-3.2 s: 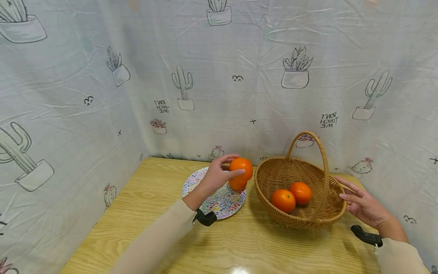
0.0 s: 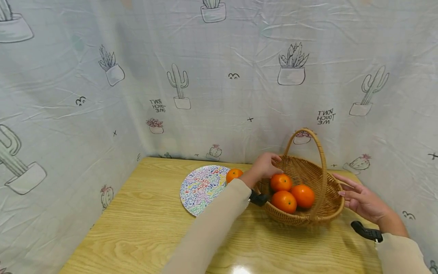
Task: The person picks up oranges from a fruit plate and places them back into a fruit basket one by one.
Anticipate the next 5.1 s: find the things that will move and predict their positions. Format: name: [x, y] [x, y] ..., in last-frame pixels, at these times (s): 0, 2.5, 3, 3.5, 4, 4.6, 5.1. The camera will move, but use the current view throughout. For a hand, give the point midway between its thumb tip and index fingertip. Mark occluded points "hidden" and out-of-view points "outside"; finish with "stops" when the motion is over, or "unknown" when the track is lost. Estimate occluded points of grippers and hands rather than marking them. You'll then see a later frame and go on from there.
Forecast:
left hand: [282, 167] [233, 169] [235, 174] stops

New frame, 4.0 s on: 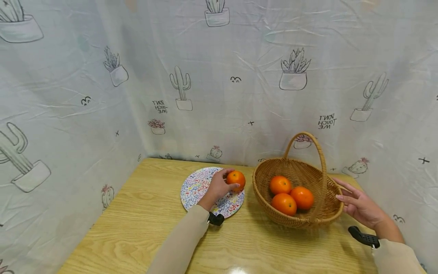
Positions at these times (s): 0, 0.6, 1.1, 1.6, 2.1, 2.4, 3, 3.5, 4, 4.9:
orange: [236, 181] [237, 180] [235, 180] [235, 181] [235, 180] [235, 180] [236, 180] [235, 181] [234, 180] [239, 170]
left hand: [235, 178] [237, 178] [235, 177] [234, 178] [235, 178] [235, 178] [235, 178] [234, 178] [233, 177] [239, 167]

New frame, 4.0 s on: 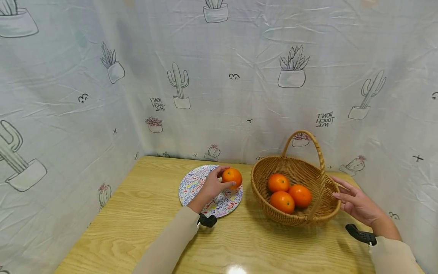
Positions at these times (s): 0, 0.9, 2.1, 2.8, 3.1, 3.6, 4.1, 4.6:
orange: [232, 178] [237, 169] [269, 162] [286, 161] [290, 164] [297, 176] [299, 185] [299, 185]
left hand: [231, 175] [238, 165] [271, 158] [288, 159] [291, 160] [292, 163] [290, 163] [271, 156]

